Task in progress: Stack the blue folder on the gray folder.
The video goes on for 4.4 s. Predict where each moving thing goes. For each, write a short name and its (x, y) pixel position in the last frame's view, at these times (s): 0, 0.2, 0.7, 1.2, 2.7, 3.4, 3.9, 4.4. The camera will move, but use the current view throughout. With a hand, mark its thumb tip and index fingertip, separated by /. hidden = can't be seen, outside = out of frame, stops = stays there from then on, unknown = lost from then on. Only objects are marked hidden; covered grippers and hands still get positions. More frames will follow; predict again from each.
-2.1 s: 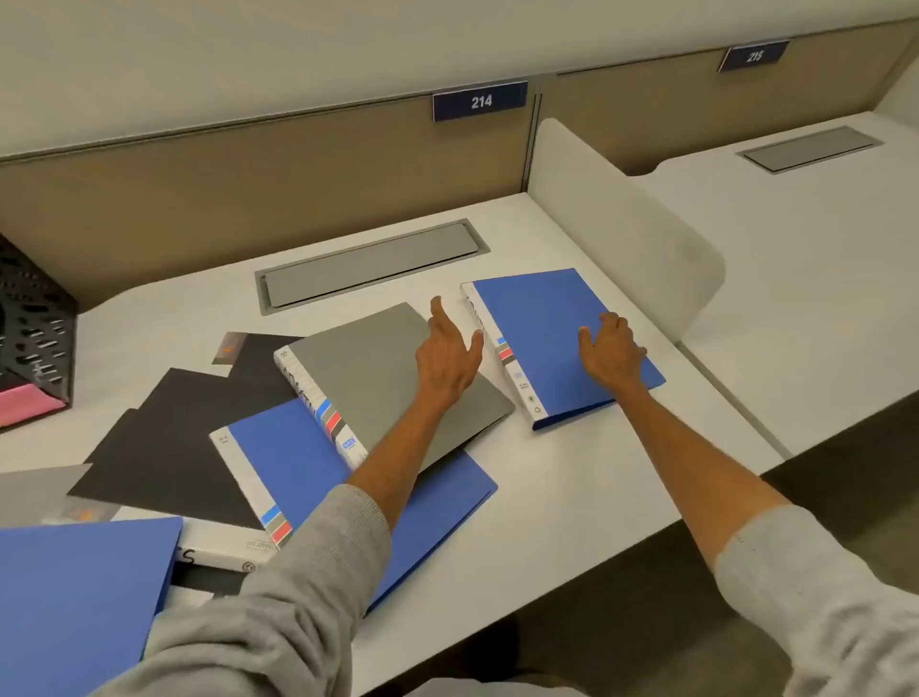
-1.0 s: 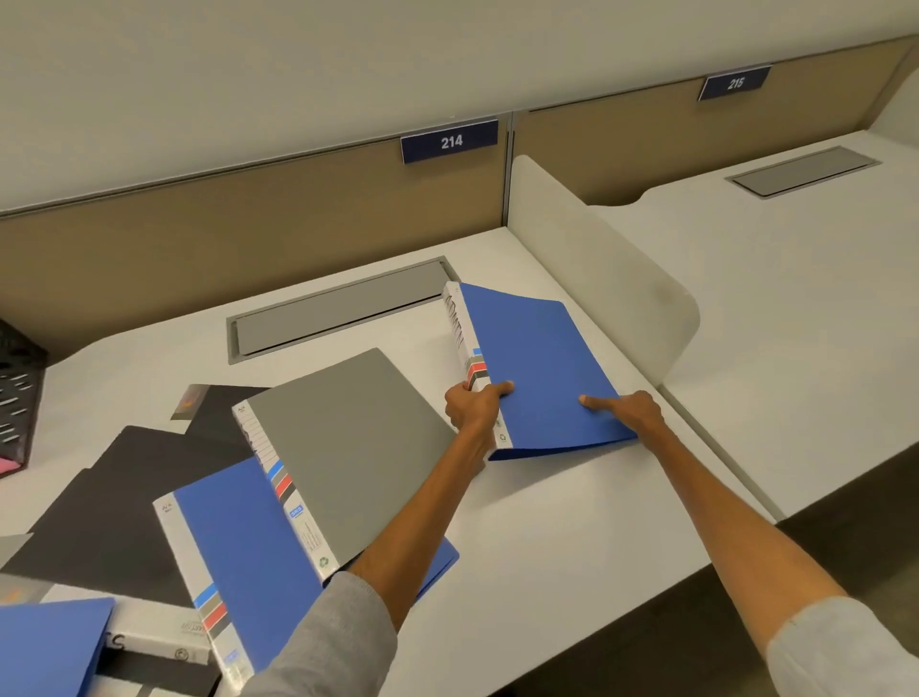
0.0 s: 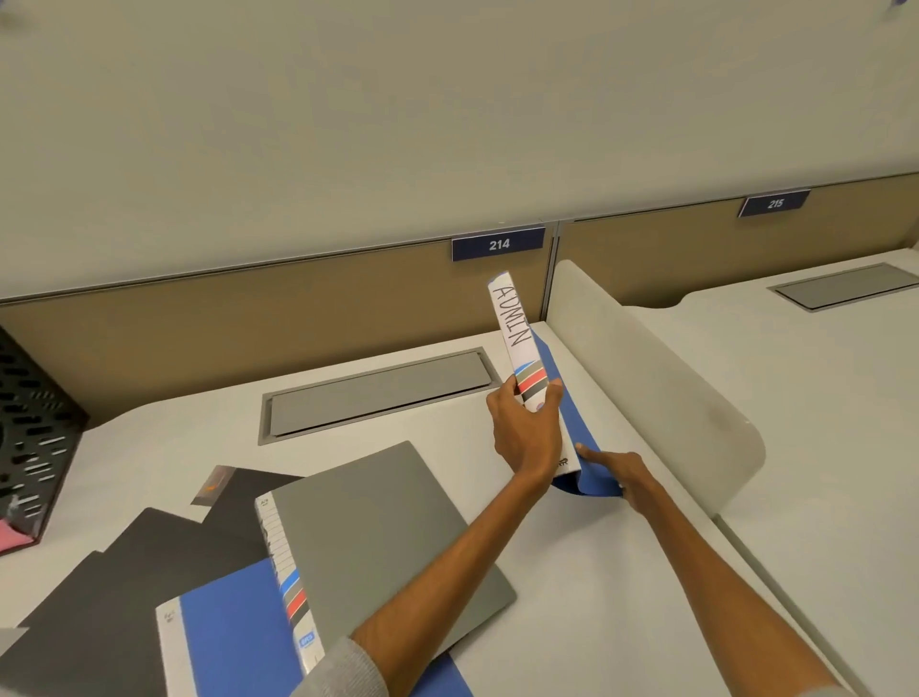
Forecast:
blue ADMIN binder: (557, 402) (553, 395) (552, 402) (554, 413) (536, 480) stops
blue HR binder: (237, 639) (237, 639) (237, 639) (237, 639) (237, 639) outside (316, 679) (316, 679)
left hand: (554, 380)/(519, 376) (543, 375)/(511, 374) (506, 415)/(501, 420) (518, 435)/(511, 447) (252, 637)/(240, 613) outside outside outside/(296, 685)
right hand: (574, 443)/(614, 456) (579, 433)/(614, 445) (599, 418)/(637, 429) (574, 444)/(599, 433) (405, 589)/(424, 576) outside (410, 685)/(442, 666) (412, 649)/(481, 630)

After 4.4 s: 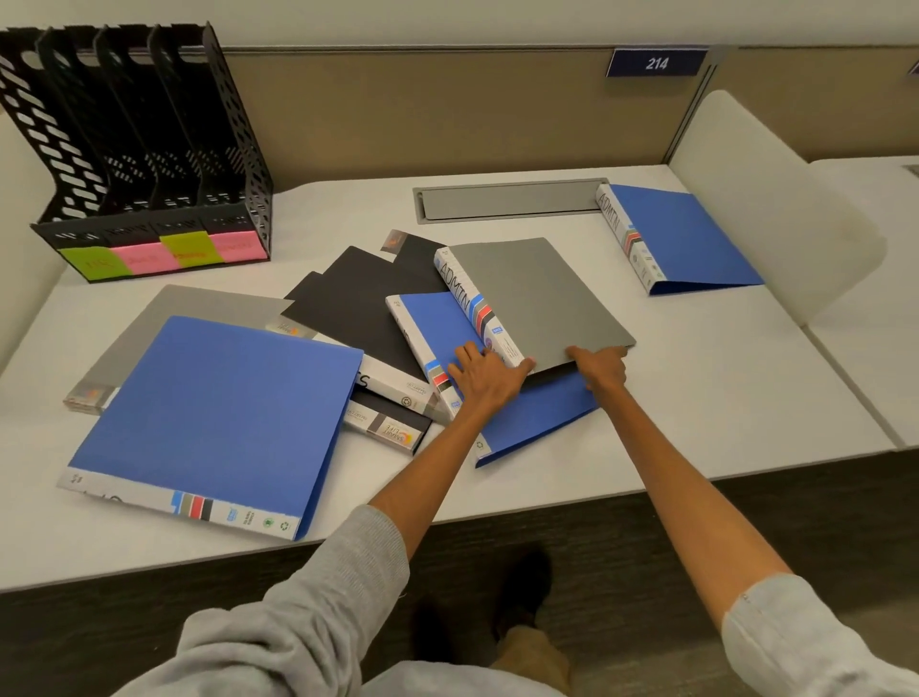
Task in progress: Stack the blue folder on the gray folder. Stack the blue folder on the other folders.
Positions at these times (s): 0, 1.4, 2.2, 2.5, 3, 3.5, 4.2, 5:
gray ADMIN binder: (531, 302) (603, 195) (638, 173) (671, 176) (701, 207) (691, 225) (693, 221) (681, 228)
left hand: (531, 357)/(488, 355) (518, 277)/(499, 242) (568, 256)/(547, 221) (631, 236)/(603, 219) (673, 241)/(648, 243) (678, 256)/(651, 254) (668, 260)/(640, 250) (493, 309)/(482, 293)
right hand: (568, 350)/(611, 355) (595, 299)/(590, 303) (646, 264)/(657, 270) (705, 231)/(722, 242) (741, 229)/(772, 232) (699, 250)/(706, 245) (703, 245)/(704, 240) (569, 303)/(574, 294)

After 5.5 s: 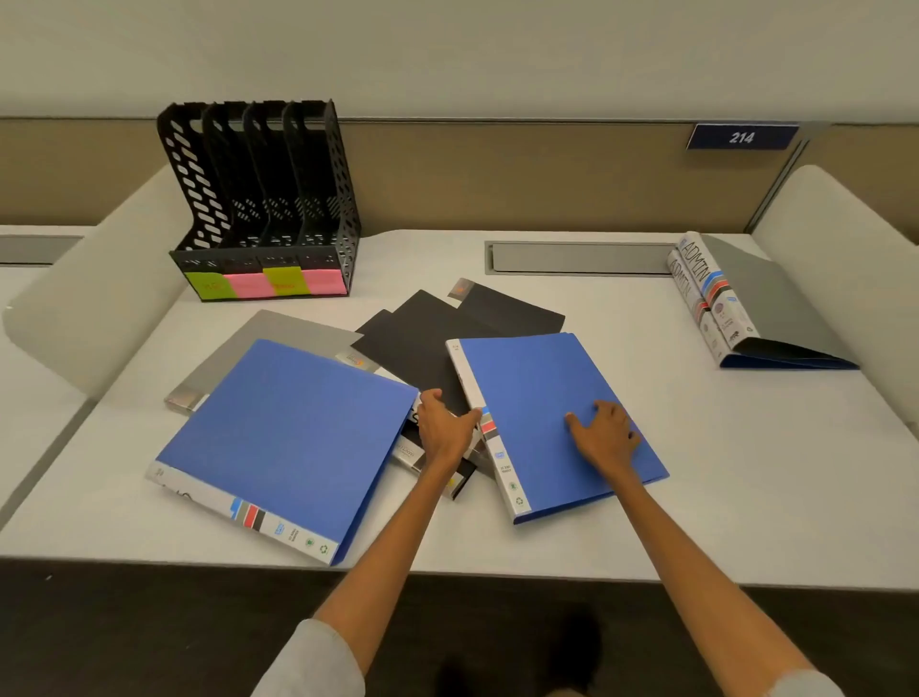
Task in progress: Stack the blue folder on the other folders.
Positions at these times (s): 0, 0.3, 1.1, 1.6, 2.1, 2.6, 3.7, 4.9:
blue HR binder: (550, 420) (550, 420) (546, 420) (538, 418) (532, 405) (511, 386) (573, 306) (652, 284)
left hand: (482, 410)/(445, 392) (495, 435)/(478, 434) (485, 438)/(467, 451) (496, 434)/(479, 459) (506, 421)/(477, 426) (488, 394)/(463, 401) (516, 331)/(512, 332) (588, 316)/(575, 320)
right hand: (571, 416)/(597, 405) (563, 423)/(590, 408) (550, 412)/(571, 403) (529, 418)/(551, 402) (527, 405)/(543, 393) (527, 393)/(539, 384) (615, 376)/(644, 351) (637, 338)/(652, 323)

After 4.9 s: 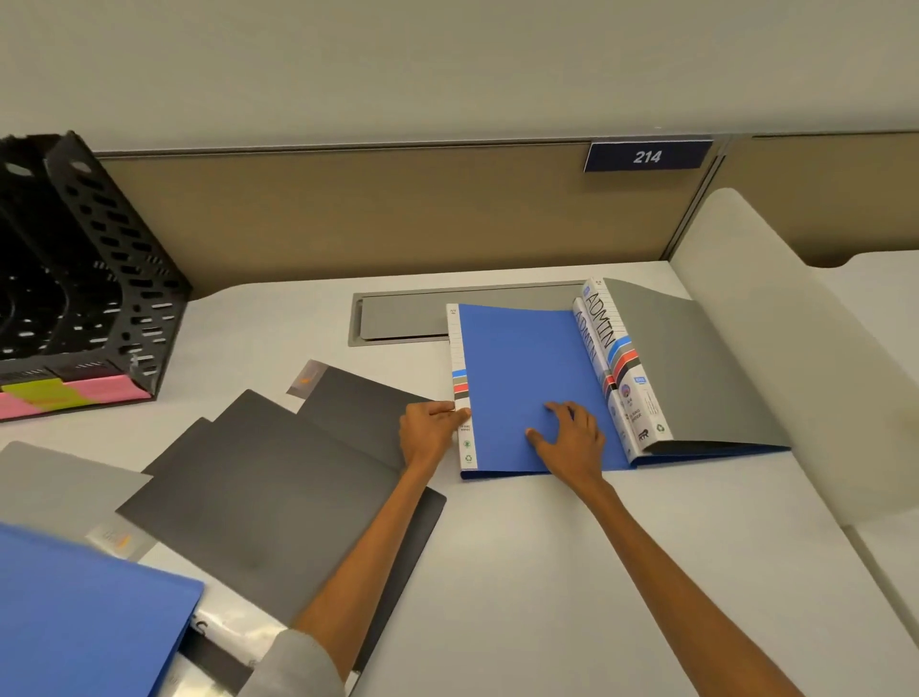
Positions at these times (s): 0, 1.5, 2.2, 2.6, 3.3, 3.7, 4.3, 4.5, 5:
blue HR binder: (79, 618) (79, 618) (95, 647) (97, 610) (147, 485) (191, 445) (347, 388) (417, 367) (523, 377)
left hand: (465, 412)/(453, 413) outside outside outside outside outside (228, 402)/(215, 382) (326, 368)/(318, 350) (477, 369)/(456, 350)
right hand: (531, 430)/(550, 405) (124, 608)/(153, 572) (58, 664)/(127, 564) (77, 614)/(143, 563) (185, 523)/(210, 525) (227, 496)/(247, 509) (400, 409)/(459, 387) (445, 396)/(522, 369) (551, 387)/(605, 370)

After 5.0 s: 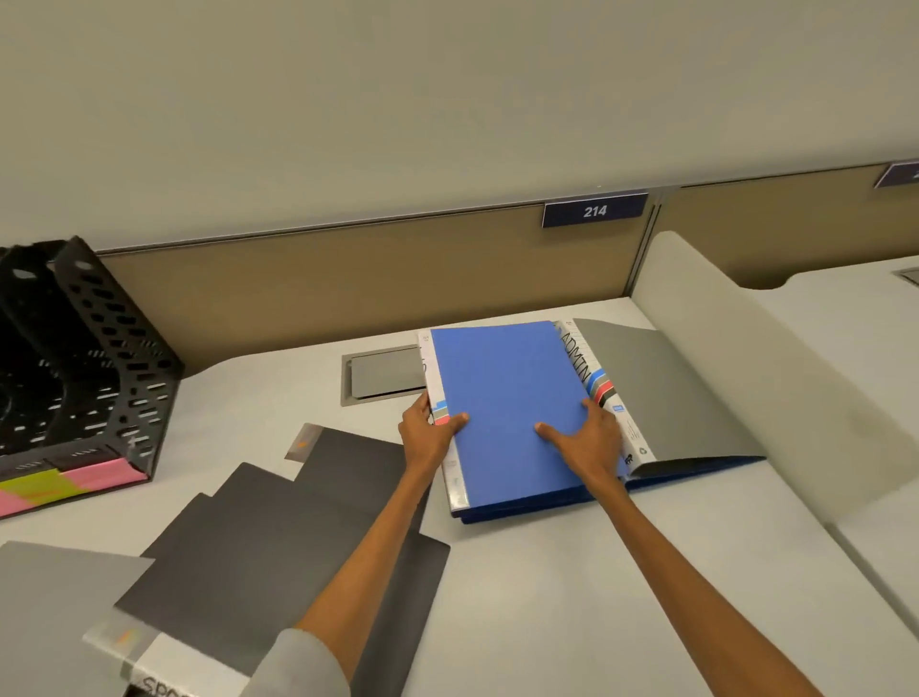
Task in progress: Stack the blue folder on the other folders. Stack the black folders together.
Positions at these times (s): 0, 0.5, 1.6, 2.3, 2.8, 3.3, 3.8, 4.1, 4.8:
black SPORTS folder: (273, 589) (273, 589) (273, 589) (245, 673) (249, 634) (225, 589) (254, 548) (281, 529) (356, 518)
left hand: (467, 414)/(445, 398) (479, 419)/(448, 402) (229, 560)/(220, 536) (152, 634)/(66, 631) (120, 604)/(151, 600) (142, 625)/(162, 548) (143, 576)/(180, 557) (184, 579)/(191, 557) (291, 573)/(291, 543)
right hand: (537, 424)/(585, 402) (527, 438)/(544, 422) (336, 556)/(384, 514) (329, 602)/(391, 565) (329, 583)/(380, 579) (326, 596)/(313, 619) (353, 538)/(365, 564) (379, 504)/(409, 512) (345, 577)/(370, 535)

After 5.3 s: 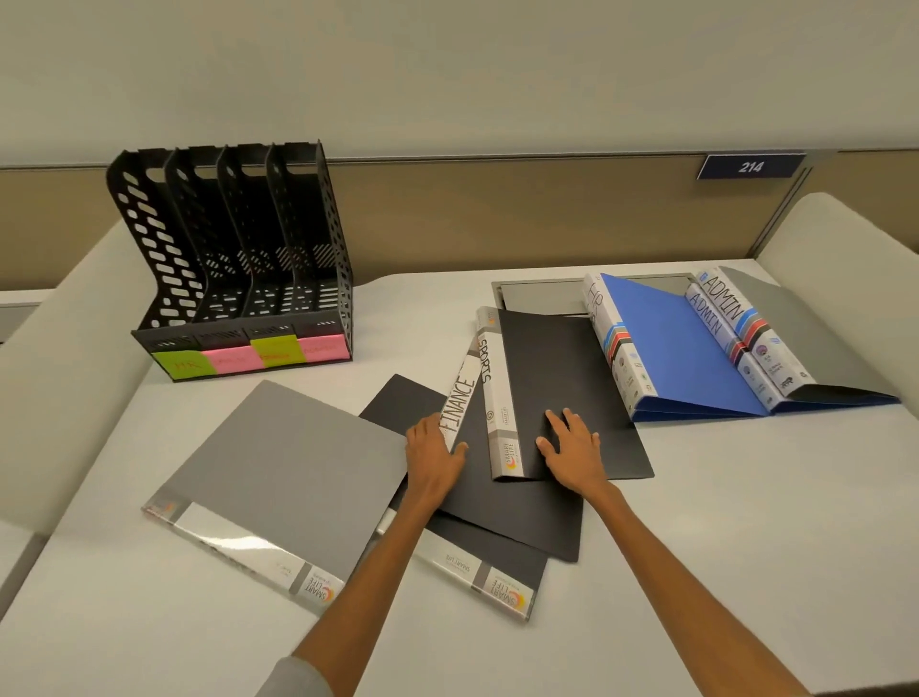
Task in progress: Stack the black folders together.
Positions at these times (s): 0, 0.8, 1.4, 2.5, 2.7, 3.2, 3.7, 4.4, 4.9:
black SPORTS folder: (560, 392) (548, 404) (554, 438) stops
black FINANCE folder: (491, 486) (455, 454) (447, 451) stops
gray SPORTS folder: (280, 492) (280, 492) (215, 520) (190, 454) (205, 408) (299, 327) (462, 317) (549, 385) (554, 381)
left hand: (465, 442)/(440, 417) (420, 457)/(396, 445) (291, 511)/(239, 501) (172, 520)/(94, 516) (187, 481)/(111, 465) (265, 409)/(202, 382) (411, 356)/(366, 336) (509, 417)/(487, 400) (527, 409)/(499, 406)
right hand: (540, 437)/(551, 412) (495, 469)/(514, 455) (339, 503)/(345, 478) (287, 484)/(324, 447) (292, 458)/(306, 448) (355, 403)/(371, 383) (503, 358)/(551, 343) (586, 423)/(607, 401) (564, 414)/(574, 399)

